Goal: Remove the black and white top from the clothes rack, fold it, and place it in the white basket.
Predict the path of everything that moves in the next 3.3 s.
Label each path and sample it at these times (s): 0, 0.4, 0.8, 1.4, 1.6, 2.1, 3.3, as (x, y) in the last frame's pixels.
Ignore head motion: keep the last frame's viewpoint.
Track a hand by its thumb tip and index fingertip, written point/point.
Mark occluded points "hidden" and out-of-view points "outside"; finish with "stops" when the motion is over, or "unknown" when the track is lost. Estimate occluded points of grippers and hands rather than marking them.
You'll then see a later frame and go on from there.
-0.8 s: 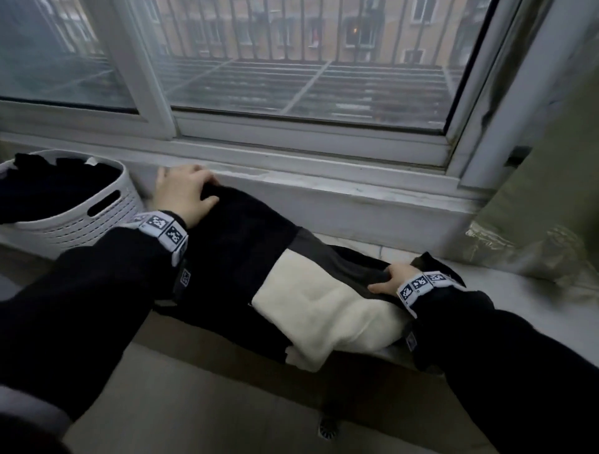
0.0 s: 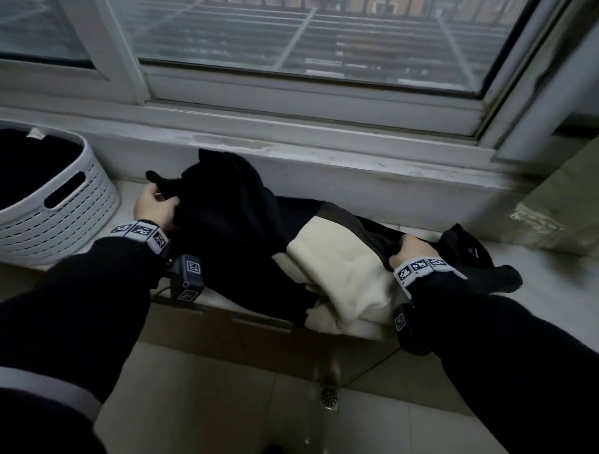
black and white top: (298, 253) (296, 253) (287, 251) (282, 259) (284, 260) (279, 262) (436, 250)
left hand: (179, 205)/(173, 196) (205, 214)/(179, 199) (179, 186)/(175, 192) (188, 230)/(177, 243) (187, 225)/(182, 237) (172, 244)/(152, 257) (456, 302)/(470, 281)
right hand: (396, 264)/(402, 258) (341, 235)/(366, 237) (337, 249)/(370, 250) (339, 256)/(369, 254) (337, 257)/(365, 263) (339, 259)/(368, 249) (543, 250)/(477, 250)

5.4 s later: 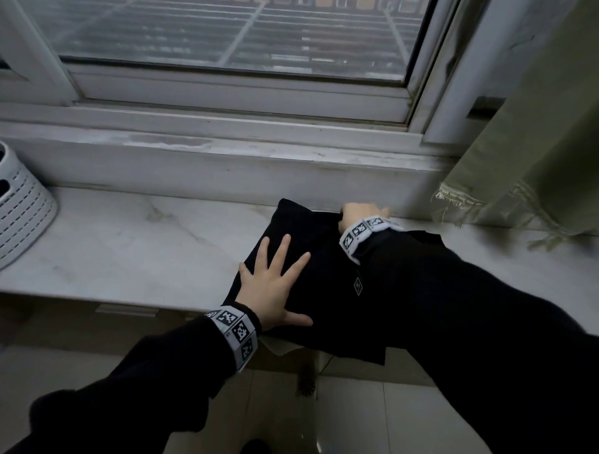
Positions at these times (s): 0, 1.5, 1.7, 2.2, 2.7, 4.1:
black and white top: (323, 281) (44, 193) outside outside outside outside
left hand: (311, 322)/(308, 252) outside outside outside outside outside
right hand: (347, 218)/(344, 220) (125, 160)/(209, 146) outside/(70, 119) outside outside outside

